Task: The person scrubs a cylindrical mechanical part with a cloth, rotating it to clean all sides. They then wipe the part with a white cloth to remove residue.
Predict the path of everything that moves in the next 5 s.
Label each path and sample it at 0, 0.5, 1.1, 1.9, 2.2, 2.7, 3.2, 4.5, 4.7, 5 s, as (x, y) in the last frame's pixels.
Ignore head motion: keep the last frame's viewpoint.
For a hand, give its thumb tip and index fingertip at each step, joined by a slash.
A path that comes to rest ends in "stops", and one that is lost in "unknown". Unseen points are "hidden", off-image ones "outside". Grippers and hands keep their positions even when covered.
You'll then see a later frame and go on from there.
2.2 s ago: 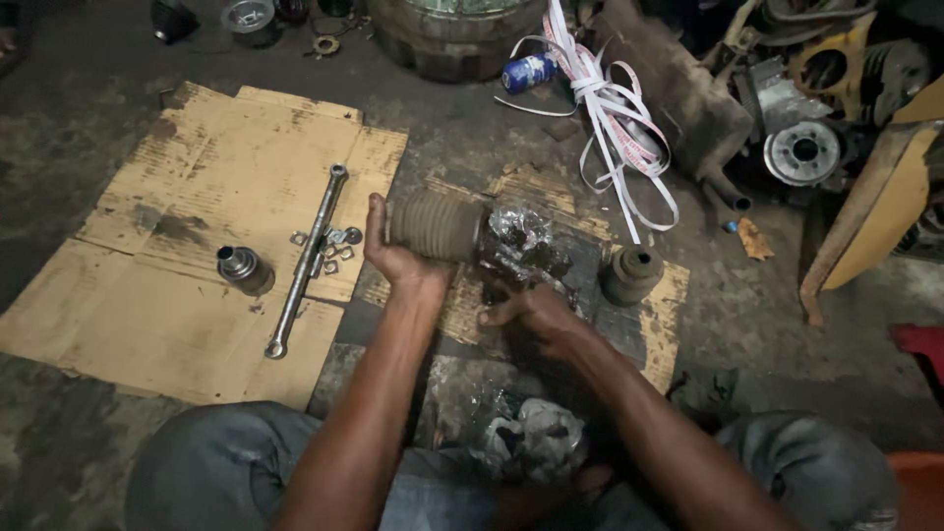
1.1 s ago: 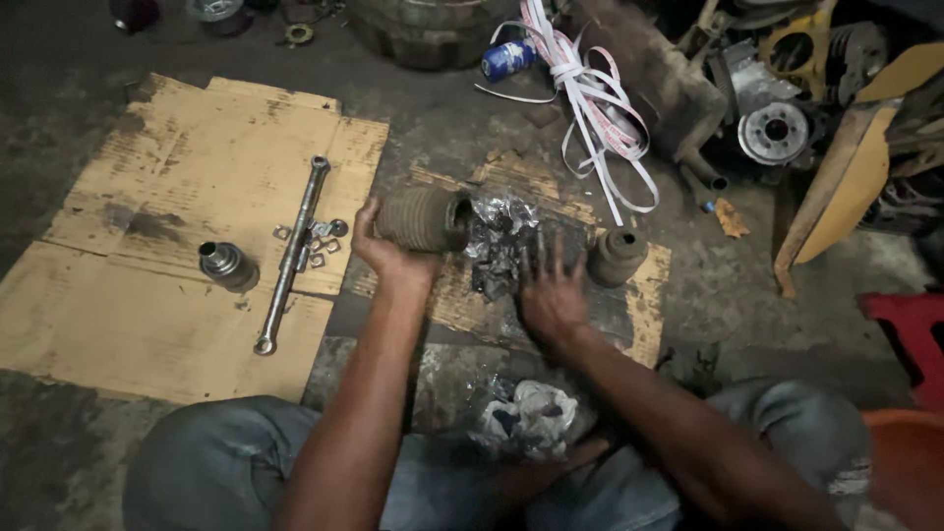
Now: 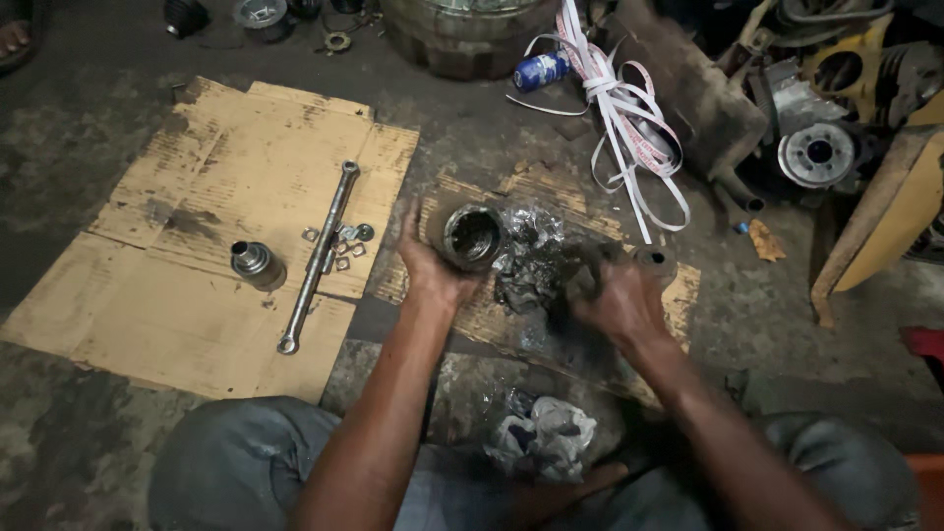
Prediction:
ribbed cylindrical rubber boot: (462, 235) (451, 232) (478, 275) (479, 268) stops
dark green cloth with white tag: hidden hidden (679, 383) (535, 216) (568, 205) (534, 236) (569, 204) (574, 194) (584, 195) (573, 208)
small greasy gray rag: (537, 280) (552, 311) stops
left hand: (412, 208)/(453, 207) (484, 223)/(419, 183) (499, 243)/(466, 210) (496, 164)/(500, 175) (480, 166)/(468, 150) (537, 208)/(554, 197) (548, 187)/(553, 162) (560, 182)/(573, 176) (587, 190)/(593, 188) (552, 172)/(568, 171)
right hand: (574, 294)/(581, 268) (613, 322)/(608, 304) (683, 351)/(681, 343) (600, 198)/(609, 142) (610, 183)/(627, 122) (575, 192)/(602, 131) (595, 182)/(626, 129) (642, 179)/(668, 93) (583, 227)/(582, 176) (587, 258)/(571, 214)

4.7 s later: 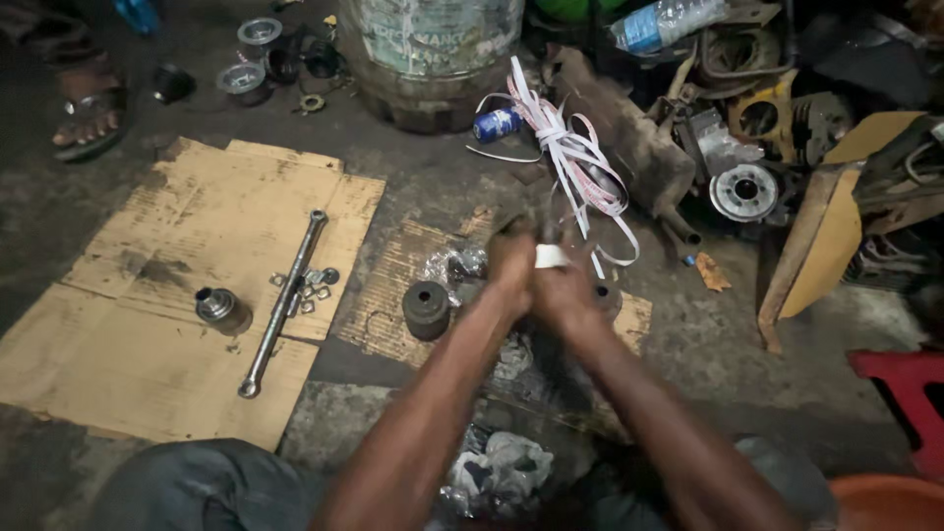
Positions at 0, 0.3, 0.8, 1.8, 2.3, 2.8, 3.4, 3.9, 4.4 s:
dark green cloth with white tag: (531, 243) (521, 256) (518, 245) (519, 265) (527, 296) (513, 277) (502, 270) (510, 288) (530, 277)
left hand: (535, 238)/(542, 237) (505, 222)/(521, 221) (492, 196)/(529, 214) (529, 303)/(528, 287) (539, 331)/(541, 301) (545, 313)/(531, 305) (508, 265)/(501, 256) (503, 271)/(520, 262) (464, 242)/(423, 227)
right hand: (527, 274)/(525, 226) (531, 302)/(516, 261) (535, 321)/(524, 304) (562, 227)/(521, 241) (612, 227)/(555, 222) (596, 229)/(550, 230) (628, 205)/(550, 204) (507, 283)/(513, 250) (553, 269)/(549, 231)

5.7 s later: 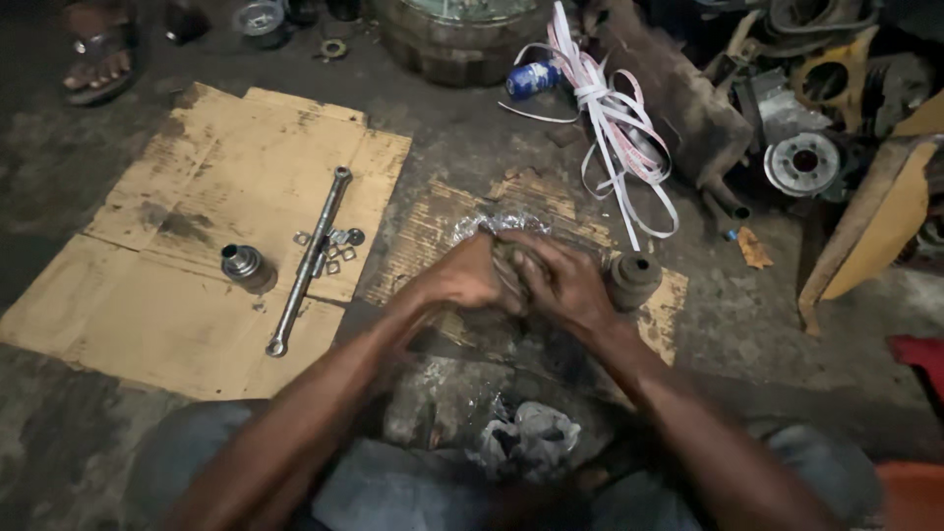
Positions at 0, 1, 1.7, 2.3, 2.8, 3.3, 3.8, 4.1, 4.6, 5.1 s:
ribbed cylindrical rubber boot: (504, 274) (494, 264) (495, 278) (493, 282) (500, 261) (520, 265) (541, 281) (516, 278) (531, 283) (506, 270)
dark green cloth with white tag: (529, 270) (529, 261) (562, 257) (555, 265) (532, 256) (588, 221) (584, 238) (543, 275) (553, 254) (532, 265)
left hand: (516, 311)/(522, 279) (520, 263)/(498, 264) (514, 310)/(512, 249) (500, 313)/(512, 263) (519, 295)/(528, 247) (523, 297)/(524, 246) (523, 304)/(535, 260) (498, 292)/(504, 240) (507, 295)/(520, 251) (489, 289)/(494, 232)
right hand: (516, 257)/(506, 232) (536, 284)/(518, 274) (575, 284)/(548, 274) (572, 294)/(544, 291) (513, 251)/(508, 232) (569, 222)/(571, 208) (569, 238)/(582, 218) (529, 277)/(520, 245) (538, 256)/(542, 247) (532, 289)/(522, 237)

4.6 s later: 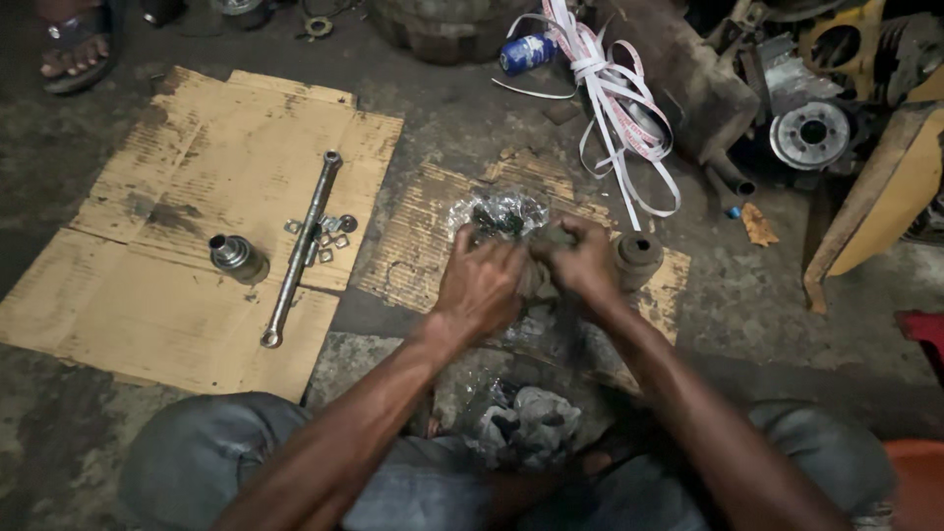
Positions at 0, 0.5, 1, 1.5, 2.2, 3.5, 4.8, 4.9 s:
ribbed cylindrical rubber boot: (529, 274) (503, 262) (525, 258) (534, 260) (487, 257) (489, 263) (484, 239) (473, 239)
dark green cloth with white tag: (552, 243) (530, 256) (559, 244) (566, 235) (513, 259) (534, 262) (501, 280) (494, 275)
left hand: (505, 286)/(518, 241) (487, 281)/(491, 222) (527, 287)/(519, 242) (555, 301)/(527, 228) (488, 217)/(511, 229) (475, 224)/(503, 228) (442, 202)/(486, 226) (439, 197)/(494, 212)
right hand: (536, 246)/(541, 236) (530, 282)/(519, 228) (548, 251)/(547, 226) (555, 234)/(548, 229) (521, 280)/(498, 265) (526, 245)/(534, 249) (497, 302)/(468, 272) (514, 307)/(488, 265)

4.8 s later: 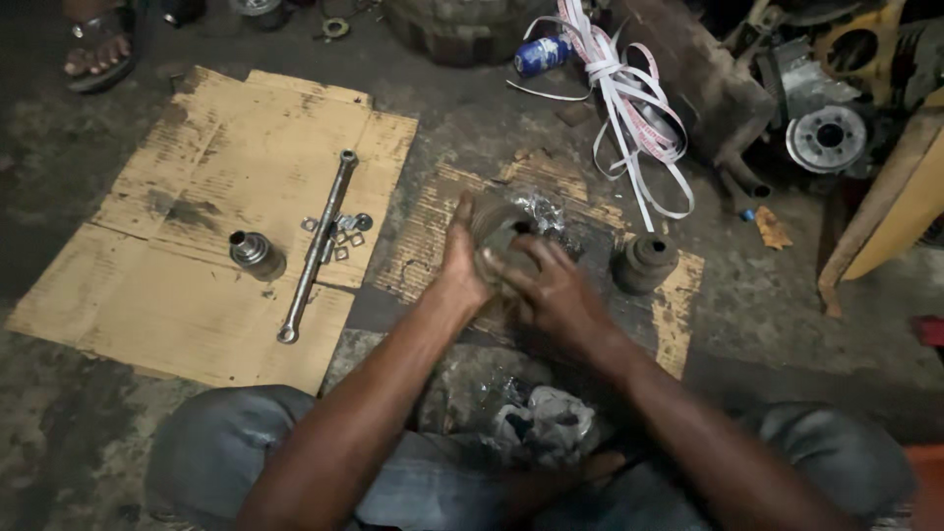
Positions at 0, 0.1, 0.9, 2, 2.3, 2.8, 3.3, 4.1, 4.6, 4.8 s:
ribbed cylindrical rubber boot: (501, 236) (491, 236) (481, 222) (485, 225) (510, 260) (516, 257) (488, 215) (456, 204) (473, 204) (459, 197)
dark green cloth with white tag: (519, 276) (512, 271) (531, 289) (594, 252) (589, 223) (593, 250) (548, 228) (568, 197) (573, 215) (550, 226)
left hand: (461, 199)/(503, 223) (458, 194)/(512, 209) (443, 189)/(484, 194) (491, 202)/(493, 195) (523, 231)/(541, 216) (506, 228)/(547, 223) (461, 182)/(496, 168) (427, 167)/(466, 155) (458, 169)/(489, 165) (426, 154)/(474, 142)
right hand: (515, 297)/(486, 267) (531, 303)/(506, 261) (545, 288)/(526, 262) (613, 217)/(602, 208) (623, 190)/(608, 169) (606, 185)/(601, 155) (568, 224)/(577, 187) (673, 166)/(665, 160) (649, 193)/(642, 154) (641, 228)/(638, 200)

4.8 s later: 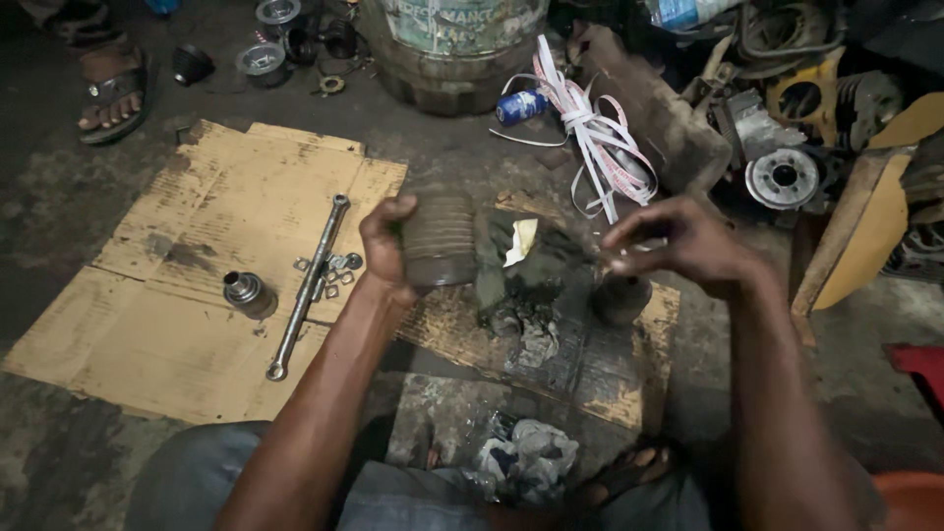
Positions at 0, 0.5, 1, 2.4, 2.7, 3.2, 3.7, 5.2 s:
ribbed cylindrical rubber boot: (438, 236) (452, 238) (461, 235) (484, 252) (495, 257) (492, 261) (469, 247) (487, 260)
dark green cloth with white tag: (524, 263) (595, 224) (500, 258) (520, 259) (537, 263) (547, 258) (505, 264) (541, 280)
left hand: (407, 197)/(452, 186) (444, 217)/(463, 202) (475, 218)/(468, 198) (490, 243)/(503, 235) (499, 255)/(517, 241) (484, 257)/(502, 240) (488, 245)/(479, 218) (493, 277)/(502, 235)
right hand: (608, 263)/(606, 237) (595, 244)/(596, 221) (501, 269)/(524, 213) (546, 250)/(558, 227) (560, 251)/(552, 250) (561, 262)/(544, 249) (515, 272)/(530, 228) (559, 245)/(573, 234)

